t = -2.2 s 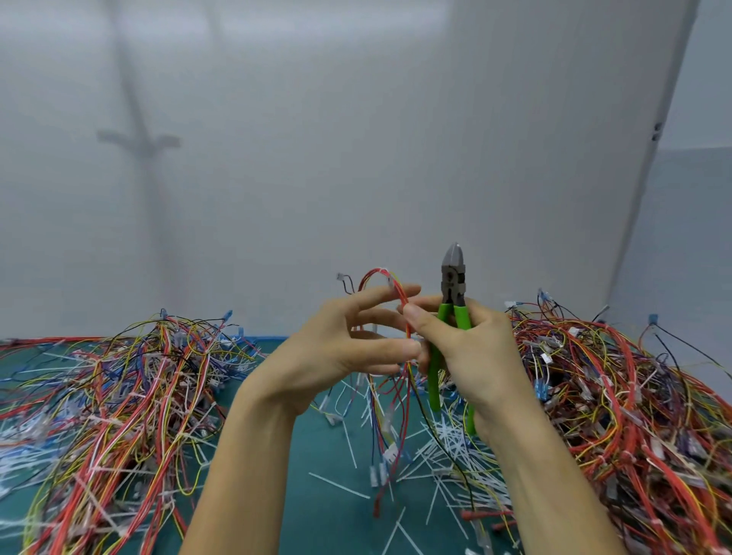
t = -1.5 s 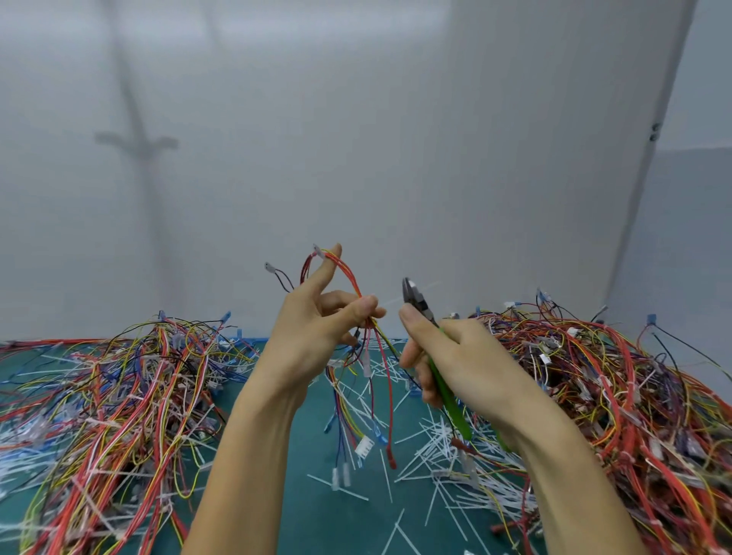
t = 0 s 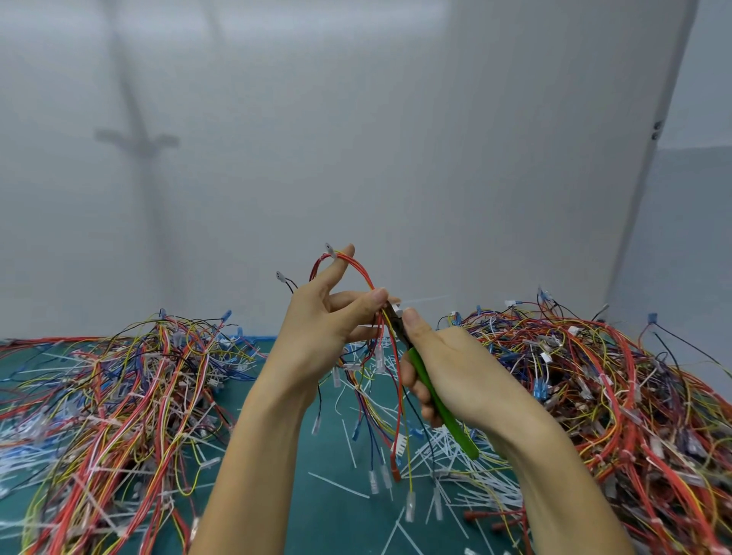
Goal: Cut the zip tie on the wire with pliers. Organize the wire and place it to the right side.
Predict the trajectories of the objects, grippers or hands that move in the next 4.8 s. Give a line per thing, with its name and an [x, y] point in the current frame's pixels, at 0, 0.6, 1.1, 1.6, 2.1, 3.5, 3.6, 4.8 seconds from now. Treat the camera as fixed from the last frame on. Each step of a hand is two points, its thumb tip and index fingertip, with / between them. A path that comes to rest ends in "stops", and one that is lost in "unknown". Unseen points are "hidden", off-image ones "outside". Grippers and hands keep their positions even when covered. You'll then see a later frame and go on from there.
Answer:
green-handled cutting pliers: [419, 366] [471, 422] [497, 450] [432, 455] stops
multicolored wire harness: [377, 315] [343, 337] [395, 298] [414, 273] [421, 262] [407, 371] [409, 371] [470, 338]
left hand: [385, 287]/[353, 241] [344, 297]/[354, 290] [334, 304]/[357, 299] [321, 290]/[340, 290] [307, 307]/[338, 316] [401, 295]/[417, 313] [404, 290]/[412, 296] [359, 284]/[350, 275]
right hand: [403, 303]/[403, 383] [407, 353]/[436, 395] [415, 417]/[445, 398] [381, 351]/[381, 350] [470, 305]/[459, 329] [393, 325]/[372, 311] [409, 333]/[374, 313] [466, 278]/[455, 270]

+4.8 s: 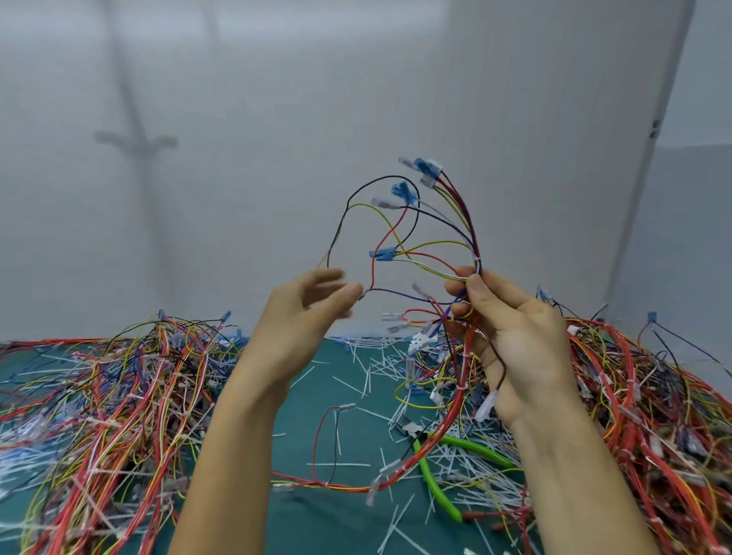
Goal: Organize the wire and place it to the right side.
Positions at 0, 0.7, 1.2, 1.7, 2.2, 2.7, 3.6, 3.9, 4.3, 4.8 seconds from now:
multicolored wire harness: [468, 338] [473, 337] [478, 338] [445, 336] [439, 329] [392, 331] [381, 327] [380, 322] [363, 296] [371, 269]
left hand: [356, 285]/[348, 276] [338, 277]/[352, 282] [352, 277]/[366, 275] [416, 312]/[416, 311] [411, 307]/[400, 304] [404, 313]/[395, 305] [352, 263]/[375, 269] [374, 278]/[375, 285] [344, 268]/[341, 262] [344, 262]/[347, 253]
right hand: [464, 278]/[453, 270] [471, 279]/[460, 275] [478, 282]/[467, 275] [448, 284]/[438, 261] [443, 292]/[439, 261] [421, 286]/[398, 261] [374, 344]/[367, 338] [374, 336]/[365, 325] [363, 364]/[378, 317] [377, 330]/[359, 322]

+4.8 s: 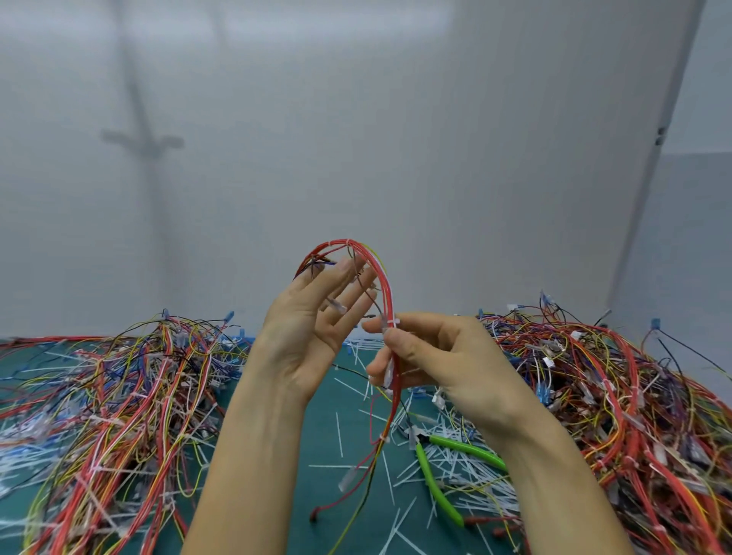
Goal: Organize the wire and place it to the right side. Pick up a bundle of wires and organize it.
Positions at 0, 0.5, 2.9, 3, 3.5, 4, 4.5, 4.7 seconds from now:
multicolored wire harness: hidden hidden hidden hidden [188, 383] [259, 364] [308, 417] [315, 423]
left hand: [351, 265]/[354, 255] [311, 262]/[326, 240] [387, 314]/[389, 320] [323, 331]/[318, 326] [239, 359]/[214, 349] [281, 315]/[270, 320] [315, 358]/[321, 348] [286, 334]/[293, 339]
right hand: [383, 333]/[365, 324] [406, 335]/[391, 324] [458, 283]/[425, 269] [452, 285]/[419, 273] [412, 305]/[384, 302] [362, 332]/[341, 341] [321, 361]/[329, 377] [332, 390]/[322, 394]

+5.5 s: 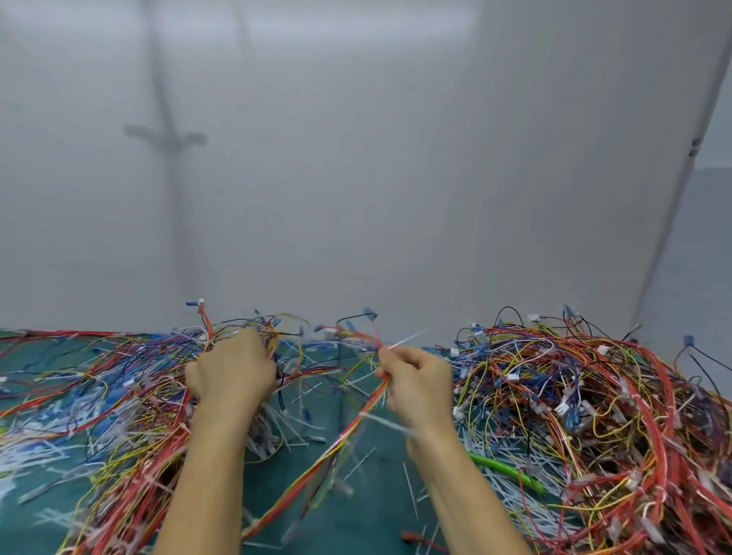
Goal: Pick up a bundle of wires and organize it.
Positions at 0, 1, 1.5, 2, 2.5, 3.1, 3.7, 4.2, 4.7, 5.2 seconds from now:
multicolored wire harness: [349, 429] [516, 331] [458, 338] [421, 357] [414, 347] [384, 340] [406, 345] [421, 355] [395, 335] [434, 337]
left hand: [263, 348]/[252, 348] [255, 367]/[221, 380] [370, 288]/[379, 302] [425, 301]/[419, 286] [413, 301]/[405, 274] [373, 277]/[362, 254] [402, 282]/[393, 277] [423, 374]/[422, 365] [376, 291]/[372, 295] [436, 343]/[445, 344]
right hand: [382, 348]/[374, 360] [580, 257]/[574, 250] [467, 271]/[467, 264] [422, 296]/[413, 280] [474, 298]/[456, 294] [449, 311]/[462, 282] [399, 327]/[397, 333] [427, 299]/[422, 310] [387, 349]/[405, 337] [433, 312]/[421, 289]

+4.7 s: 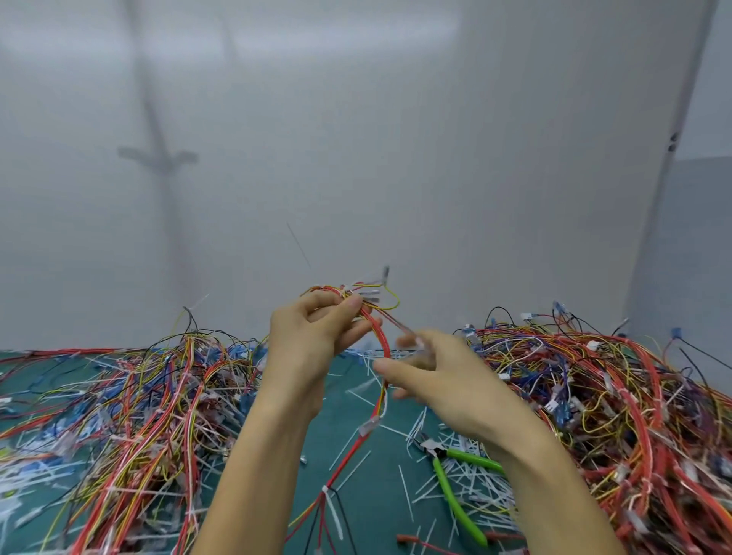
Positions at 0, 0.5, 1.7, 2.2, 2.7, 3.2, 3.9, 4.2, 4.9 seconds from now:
multicolored wire harness: [381, 341] [417, 342] [353, 336] [337, 353] [374, 337] [387, 319] [341, 361] [379, 367] [406, 373]
left hand: [360, 299]/[356, 303] [418, 348]/[428, 348] [308, 267]/[343, 285] [335, 310]/[351, 303] [405, 379]/[428, 394] [331, 345]/[360, 310] [353, 314]/[373, 321] [400, 335]/[419, 332] [359, 333]/[377, 336]
right hand: [372, 356]/[392, 343] [415, 317]/[402, 296] [380, 393]/[369, 386] [364, 433]/[366, 350] [387, 312]/[377, 354] [386, 328]/[386, 314] [413, 318]/[393, 280] [402, 304]/[405, 297] [412, 316]/[413, 311]

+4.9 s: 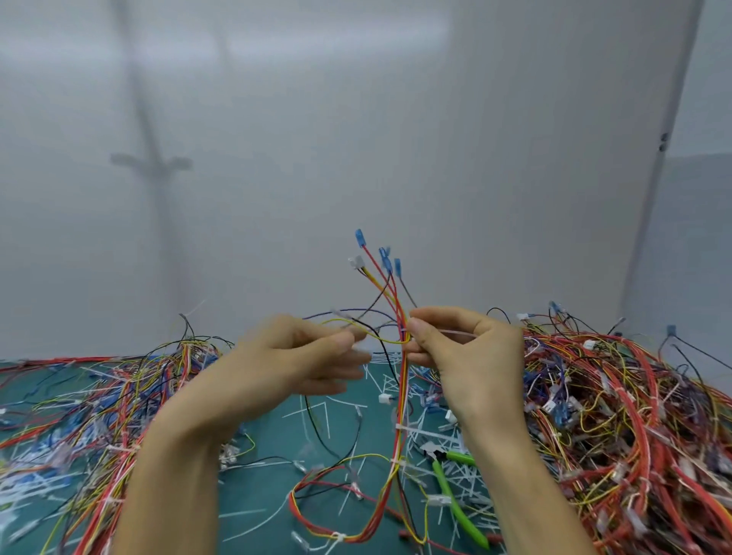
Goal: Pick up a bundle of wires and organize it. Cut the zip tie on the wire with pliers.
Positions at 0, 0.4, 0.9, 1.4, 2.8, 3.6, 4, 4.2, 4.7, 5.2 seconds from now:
green-handled cutting pliers: [448, 475] [448, 475] [448, 475] [448, 475] [467, 323] [412, 345] [412, 347] [413, 348] [414, 355] [416, 361]
multicolored wire harness: [404, 378] [397, 376] [386, 365] [352, 351] [372, 358] [381, 352] [382, 354] [384, 355] [384, 359] [382, 362]
left hand: [356, 338]/[374, 340] [393, 322]/[391, 333] [390, 308]/[401, 304] [345, 285]/[349, 285] [358, 294]/[368, 291] [378, 290]/[389, 284] [378, 291]/[389, 285] [381, 295]/[392, 288] [381, 298]/[392, 294] [378, 300]/[389, 299]
right hand: [409, 320]/[410, 315] [399, 315]/[406, 312] [401, 305]/[420, 290] [474, 442]/[466, 434] [422, 313]/[454, 330] [410, 310]/[398, 368] [407, 310]/[396, 371] [409, 309]/[398, 372] [405, 309]/[402, 383] [403, 308]/[400, 384]

